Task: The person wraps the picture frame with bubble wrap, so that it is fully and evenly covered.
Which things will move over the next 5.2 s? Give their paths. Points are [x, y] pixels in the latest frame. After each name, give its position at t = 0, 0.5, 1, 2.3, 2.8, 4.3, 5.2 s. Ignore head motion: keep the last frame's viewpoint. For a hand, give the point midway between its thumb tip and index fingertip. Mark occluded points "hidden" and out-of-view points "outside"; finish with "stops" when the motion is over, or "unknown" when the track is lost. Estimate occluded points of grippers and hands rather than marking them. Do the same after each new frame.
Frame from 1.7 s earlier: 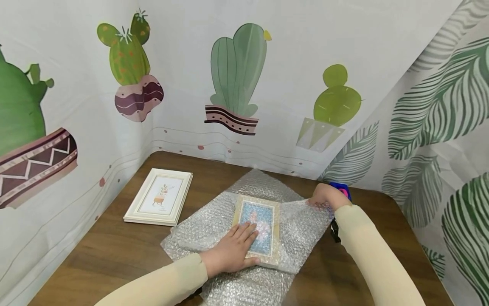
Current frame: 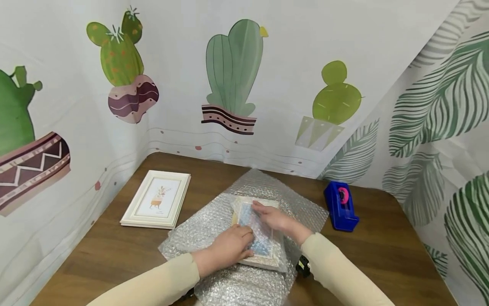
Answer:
left hand: [254, 246] [255, 244] [256, 241] [255, 243] [253, 255] [211, 236] [259, 234]
right hand: [257, 211] [257, 220] [267, 248] [254, 218] unknown

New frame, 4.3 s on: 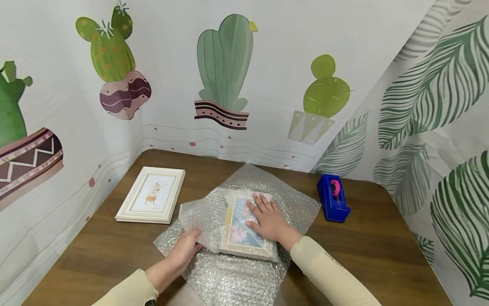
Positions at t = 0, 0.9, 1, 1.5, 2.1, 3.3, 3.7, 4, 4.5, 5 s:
left hand: [206, 229] [253, 226] [254, 229] [256, 235] [262, 244] [236, 191] [237, 191] [238, 190] [237, 191] [243, 221]

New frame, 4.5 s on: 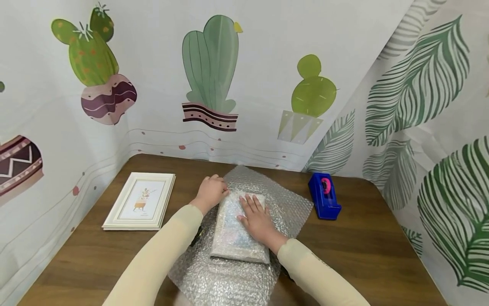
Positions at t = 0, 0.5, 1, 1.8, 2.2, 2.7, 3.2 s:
left hand: [228, 194] [235, 223] [240, 237] [248, 243] [251, 244] [255, 248] [255, 253]

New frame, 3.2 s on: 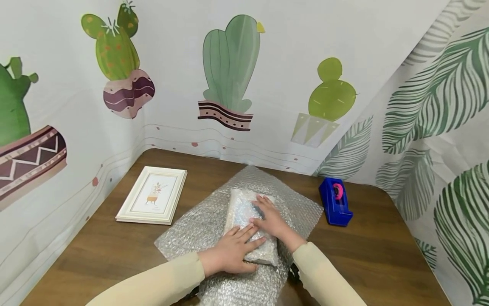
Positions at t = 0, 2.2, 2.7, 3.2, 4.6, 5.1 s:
strip of clear tape: hidden hidden [342, 201] [349, 198] [349, 237] [347, 238]

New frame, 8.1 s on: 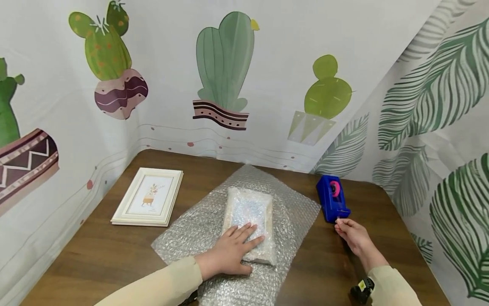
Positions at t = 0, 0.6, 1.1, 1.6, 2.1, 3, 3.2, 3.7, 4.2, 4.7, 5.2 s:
strip of clear tape: [343, 241] [342, 237] [317, 229] [266, 226] [245, 218] [249, 221] [250, 218] [245, 221] [245, 221] [247, 218] [250, 215]
right hand: [339, 222] [339, 216] [306, 212] [259, 217] [229, 221] [247, 223] [246, 218] [232, 223] [236, 223] [247, 219] [265, 209]

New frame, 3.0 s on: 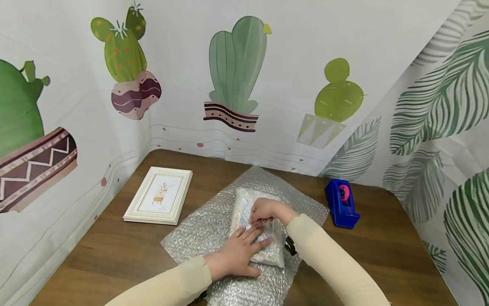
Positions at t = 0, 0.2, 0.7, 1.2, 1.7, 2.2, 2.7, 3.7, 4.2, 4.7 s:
right hand: [254, 224] [253, 219] [239, 224] [244, 224] [254, 220] [273, 211] [274, 212] [278, 212] stops

